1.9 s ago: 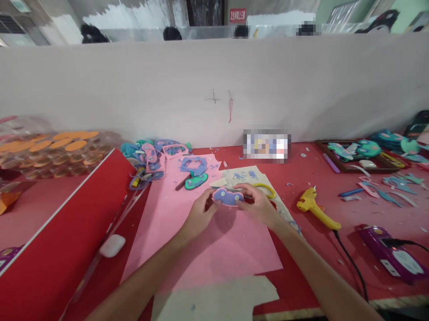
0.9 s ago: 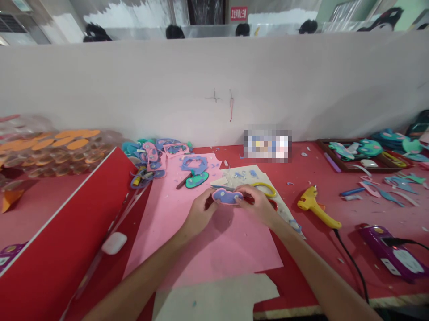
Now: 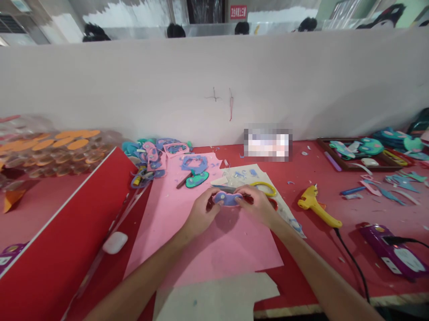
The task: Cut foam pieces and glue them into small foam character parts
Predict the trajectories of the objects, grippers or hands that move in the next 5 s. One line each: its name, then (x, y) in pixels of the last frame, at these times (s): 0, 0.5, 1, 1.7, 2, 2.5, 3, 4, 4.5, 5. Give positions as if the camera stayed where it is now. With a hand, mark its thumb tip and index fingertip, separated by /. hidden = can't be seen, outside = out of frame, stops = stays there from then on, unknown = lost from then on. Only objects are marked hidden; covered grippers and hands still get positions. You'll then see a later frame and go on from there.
blue and pink foam face piece: (227, 199) (227, 203) (226, 202) (224, 198) (224, 198) (225, 199) (227, 218) stops
scissors with yellow and red handles: (257, 189) (257, 189) (257, 189) (257, 189) (257, 189) (257, 189) (257, 189) (244, 191) (245, 187) (243, 187)
left hand: (224, 198)/(225, 195) (221, 200)/(222, 203) (220, 198)/(220, 201) (217, 195)/(218, 198) (216, 195)/(218, 198) (215, 194)/(216, 198) (206, 192)/(208, 198) (195, 187)/(201, 185) (194, 185)/(198, 183) (216, 199)/(221, 190)
right hand: (237, 197)/(236, 198) (236, 199)/(236, 201) (234, 198)/(236, 202) (237, 197)/(239, 202) (237, 197)/(239, 202) (237, 197)/(238, 202) (241, 194)/(246, 204) (258, 200)/(252, 192) (247, 190)/(256, 185) (244, 191)/(249, 185)

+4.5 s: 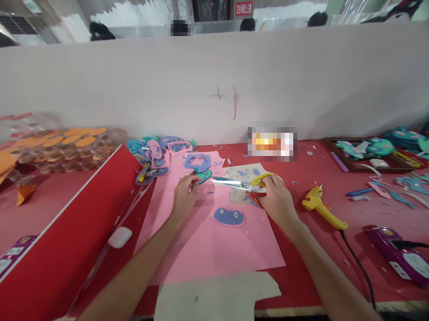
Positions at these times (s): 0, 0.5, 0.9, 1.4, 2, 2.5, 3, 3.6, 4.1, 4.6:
scissors with yellow and red handles: (248, 186) (246, 186) (246, 185) (246, 186) (246, 187) (247, 186) (243, 189) (242, 192) stops
wide white tape piece: hidden hidden (212, 178) (204, 180) (206, 181) (206, 180) (203, 180) (202, 179) (204, 181) (205, 181)
left hand: (197, 183)/(201, 181) (219, 197)/(223, 188) (209, 191)/(215, 183) (204, 185)/(205, 178) (203, 183)/(202, 183) (198, 181)/(201, 178) (202, 181)/(200, 179) (200, 180)/(199, 180) (204, 182)/(201, 181) (206, 183)/(202, 181)
right hand: (250, 189)/(259, 184) (247, 190)/(252, 184) (249, 190)/(254, 184) (247, 191)/(253, 184) (246, 191)/(252, 185) (247, 191)/(253, 184) (243, 197)/(249, 191) stops

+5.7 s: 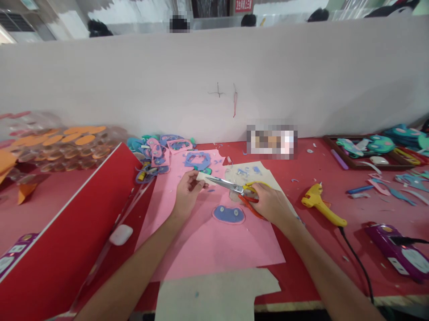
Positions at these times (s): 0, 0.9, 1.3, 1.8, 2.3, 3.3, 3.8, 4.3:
wide white tape piece: (204, 178) (204, 179) (203, 178) (204, 179) (206, 180) (208, 183) stops
right hand: (242, 196)/(249, 190) (240, 199)/(248, 197) (241, 199)/(248, 197) (240, 199)/(250, 196) (240, 200)/(249, 196) (241, 201)/(250, 200) (242, 200)/(251, 201) (242, 197)/(255, 200)

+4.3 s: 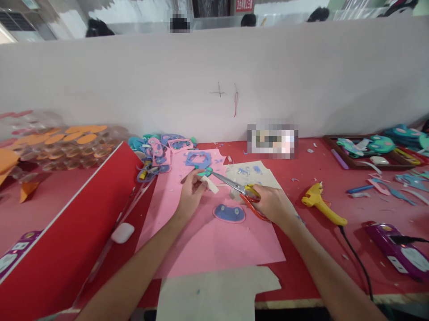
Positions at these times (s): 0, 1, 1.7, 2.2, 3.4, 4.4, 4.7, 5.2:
scissors with yellow and red handles: (244, 190) (247, 182) stops
wide white tape piece: (210, 185) hidden hidden hidden (196, 188) stops
thin white tape strip: hidden (223, 184) (221, 190) hidden (229, 198) (246, 186) stops
left hand: (207, 181)/(204, 172) (216, 193)/(225, 188) (213, 191)/(217, 191) (210, 188)/(213, 190) (221, 199)/(226, 201) (223, 212)/(222, 204) (221, 214)/(219, 206) (221, 218)/(230, 204)
right hand: (243, 196)/(256, 199) (249, 189)/(256, 186) (256, 191)/(250, 182) (260, 191)/(252, 181) (234, 207)/(230, 202) (252, 184)/(252, 191) stops

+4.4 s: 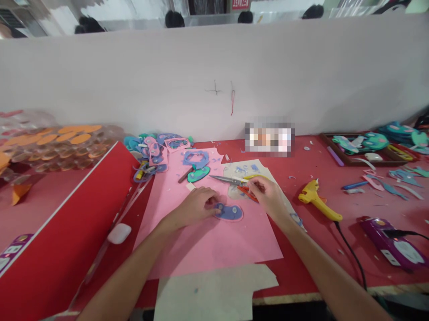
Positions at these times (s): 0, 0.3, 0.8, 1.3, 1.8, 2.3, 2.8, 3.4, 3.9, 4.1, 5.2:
blue and pink foam face piece: (229, 212) (229, 212) (227, 211) (224, 201) (210, 202) (222, 210) (227, 210) (227, 207) (231, 209) stops
thin white tape strip: (243, 185) (243, 185) (242, 184) (242, 184) (242, 184) (242, 184) (240, 184) (240, 182) (239, 184) (235, 186) (231, 197)
left hand: (220, 210)/(219, 202) (218, 212)/(217, 205) (218, 216)/(227, 202) (217, 193)/(219, 188) (213, 203)/(217, 188) (220, 211)/(224, 195) (223, 213)/(226, 198) (222, 202)/(219, 200) (225, 206)/(227, 202) (218, 193)/(222, 186) (219, 203)/(225, 204)
right hand: (249, 182)/(249, 189) (249, 183)/(250, 190) (248, 183)/(249, 191) (249, 182)/(250, 190) (249, 182)/(250, 190) (250, 182)/(249, 190) (247, 183)/(249, 192) (248, 183)/(249, 193) (246, 185)/(249, 195) (243, 189)/(242, 195) (235, 196)/(233, 199)

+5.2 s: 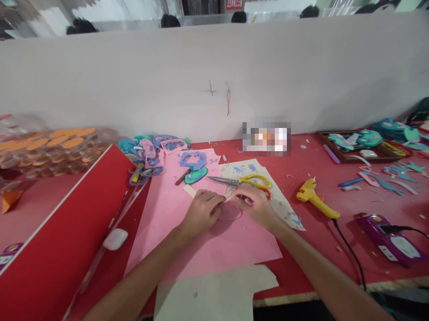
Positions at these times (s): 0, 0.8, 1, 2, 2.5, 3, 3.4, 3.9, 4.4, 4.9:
right hand: (233, 197)/(231, 201) (228, 203)/(226, 204) (229, 203)/(227, 204) (231, 199)/(229, 202) (231, 199)/(228, 203) (231, 199)/(227, 203) (229, 201)/(221, 197) (228, 204)/(219, 202) (227, 204)/(221, 204) (229, 203)/(224, 205)

